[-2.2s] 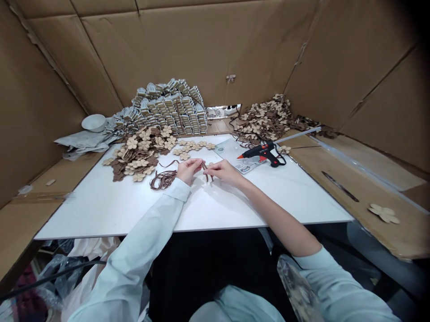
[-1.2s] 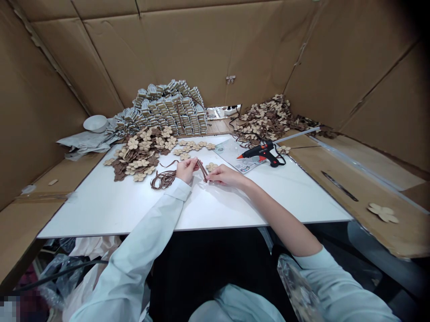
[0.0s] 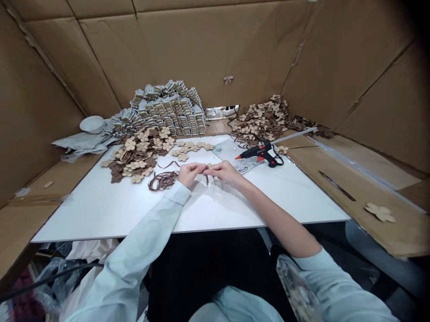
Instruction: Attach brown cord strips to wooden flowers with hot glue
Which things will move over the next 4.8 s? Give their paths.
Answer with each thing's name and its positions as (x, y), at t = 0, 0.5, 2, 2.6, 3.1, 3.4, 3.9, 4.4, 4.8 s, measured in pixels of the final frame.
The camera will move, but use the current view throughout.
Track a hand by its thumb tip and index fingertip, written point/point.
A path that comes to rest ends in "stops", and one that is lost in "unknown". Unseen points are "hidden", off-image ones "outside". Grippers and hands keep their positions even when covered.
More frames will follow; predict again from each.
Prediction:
black and orange hot glue gun: (259, 151) (259, 151) (237, 150) (234, 155) (233, 156) (233, 156) (233, 156) (233, 156) (248, 147)
brown cord strip: (207, 174) (202, 172) (204, 191) stops
left hand: (206, 165)/(207, 167) (201, 163)/(199, 168) (214, 182)/(219, 180) stops
right hand: (204, 171)/(205, 176) (216, 165)/(219, 174) (242, 156)/(242, 152) (241, 161)/(240, 155) (241, 161)/(239, 156) (241, 161)/(239, 156) (242, 161)/(239, 156) (242, 161)/(238, 156) (250, 153)/(252, 146)

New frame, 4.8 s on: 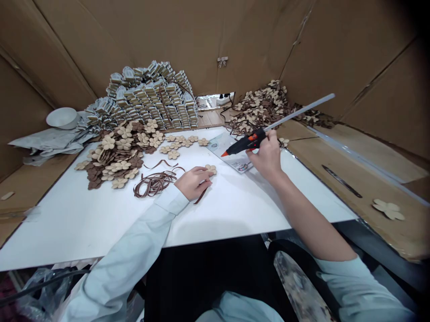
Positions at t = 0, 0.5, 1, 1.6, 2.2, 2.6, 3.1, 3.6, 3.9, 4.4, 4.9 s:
black and orange hot glue gun: (247, 142) (259, 142) stops
brown cord strip: (200, 196) (184, 175) (186, 171) (192, 167) (190, 174) (194, 174) (218, 165) (223, 170) (219, 177) (220, 178) (221, 181)
left hand: (211, 183)/(213, 184) (185, 154)/(184, 161) (186, 153)/(185, 161) (189, 155)/(188, 163) (186, 153)/(187, 162) (193, 157)/(193, 165) (201, 160)/(204, 157) (206, 168)/(205, 167) (207, 162)/(203, 164) (210, 164)/(205, 159) (213, 168)/(214, 158)
right hand: (249, 149)/(252, 140) (255, 149)/(263, 144) (263, 153)/(277, 138) (190, 166)/(192, 172) (193, 181)/(193, 185) (191, 176)/(190, 178) (212, 160)/(211, 162) (220, 166)/(218, 169) (215, 172)/(215, 177) (215, 173)/(215, 178) (216, 176)/(216, 181)

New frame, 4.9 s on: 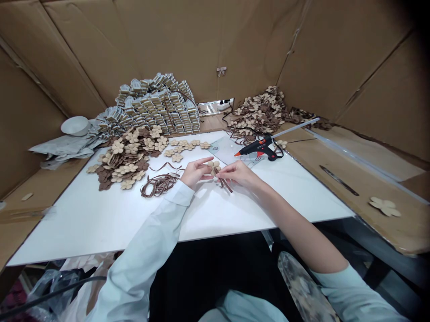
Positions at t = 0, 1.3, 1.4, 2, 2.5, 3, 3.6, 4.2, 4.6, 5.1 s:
right hand: (218, 176)/(218, 181) (216, 177)/(220, 182) (216, 177)/(220, 181) (217, 175)/(219, 179) (219, 171)/(221, 173) stops

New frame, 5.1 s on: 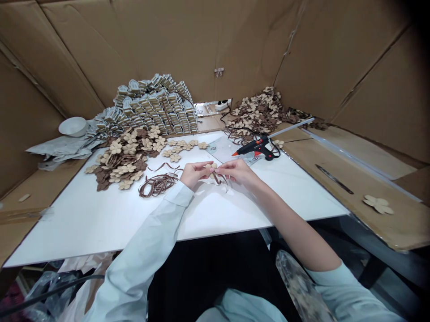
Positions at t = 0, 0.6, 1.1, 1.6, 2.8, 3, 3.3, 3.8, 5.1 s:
brown cord strip: (217, 178) (217, 179) (216, 180) (216, 178) (214, 181) (214, 179) (214, 179) (241, 120) hidden
light wooden flower: (212, 167) (212, 169) (211, 170) (212, 168) (208, 171) (209, 169) (209, 168) (236, 112) hidden
left hand: (215, 169)/(213, 162) (216, 169)/(212, 160) (217, 170)/(212, 163) (217, 169)/(212, 163) (214, 172)/(209, 163) (214, 172)/(210, 162) (214, 170)/(210, 161) (180, 152)/(184, 153) (199, 168)/(196, 169)
right hand: (215, 170)/(216, 173) (216, 171)/(216, 174) (216, 172)/(216, 174) (217, 170)/(216, 172) (213, 173)/(213, 173) (213, 172)/(214, 172) (213, 170)/(214, 170) (237, 119)/(243, 115) (189, 143)/(191, 146)

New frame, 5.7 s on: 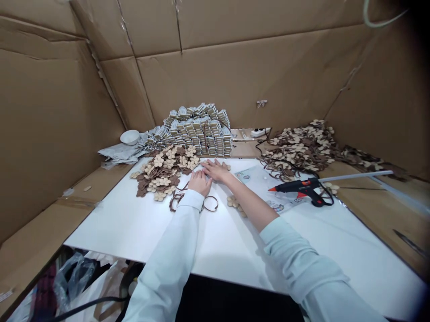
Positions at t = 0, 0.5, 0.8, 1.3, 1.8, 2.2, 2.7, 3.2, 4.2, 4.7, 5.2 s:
brown cord strip: (211, 203) (212, 202) (212, 203) (215, 203) (213, 203) (219, 196) (230, 182) (234, 181) (238, 186) (237, 188) (238, 189)
left hand: (212, 178)/(205, 170) (210, 187)/(212, 183) (213, 189)/(219, 190) (218, 185)/(223, 178) (210, 196)/(213, 192) (216, 188)/(220, 186) (226, 183)/(231, 176) (228, 178)/(232, 167) (234, 183)/(235, 179) (237, 179)/(236, 181) (232, 176)/(233, 179)
right hand: (203, 169)/(202, 163) (211, 184)/(209, 175) (215, 191)/(216, 180) (232, 192)/(231, 182) (222, 180)/(224, 177) (245, 186)/(238, 182) (228, 186)/(231, 182) (238, 178)/(235, 177) (239, 183)/(238, 185) (236, 188)/(236, 191) (239, 199)/(246, 205)

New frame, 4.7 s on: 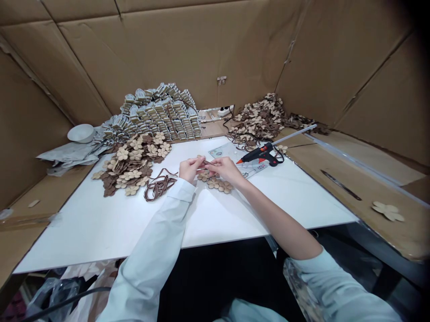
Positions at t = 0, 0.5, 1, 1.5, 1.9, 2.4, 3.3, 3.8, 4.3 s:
black and orange hot glue gun: (261, 153) (261, 153) (261, 153) (261, 153) (261, 153) (261, 153) (261, 152) (268, 142) (244, 149)
brown cord strip: (206, 165) (207, 165) (205, 164) (208, 165) (208, 168) (207, 169) (210, 194) hidden hidden
left hand: (205, 157)/(206, 160) (201, 156)/(203, 159) (203, 155)/(207, 162) (207, 155)/(208, 164) (209, 158)/(207, 162) (204, 156)/(205, 161) (225, 186)/(225, 188) (221, 187)/(218, 188) (216, 185)/(218, 187)
right hand: (206, 166)/(208, 169) (210, 175)/(217, 179) (210, 167)/(211, 173) (211, 169)/(212, 173) (210, 174)/(214, 178) (210, 178)/(218, 183) (261, 162)/(269, 156) (259, 151)/(268, 143) (248, 156)/(249, 149)

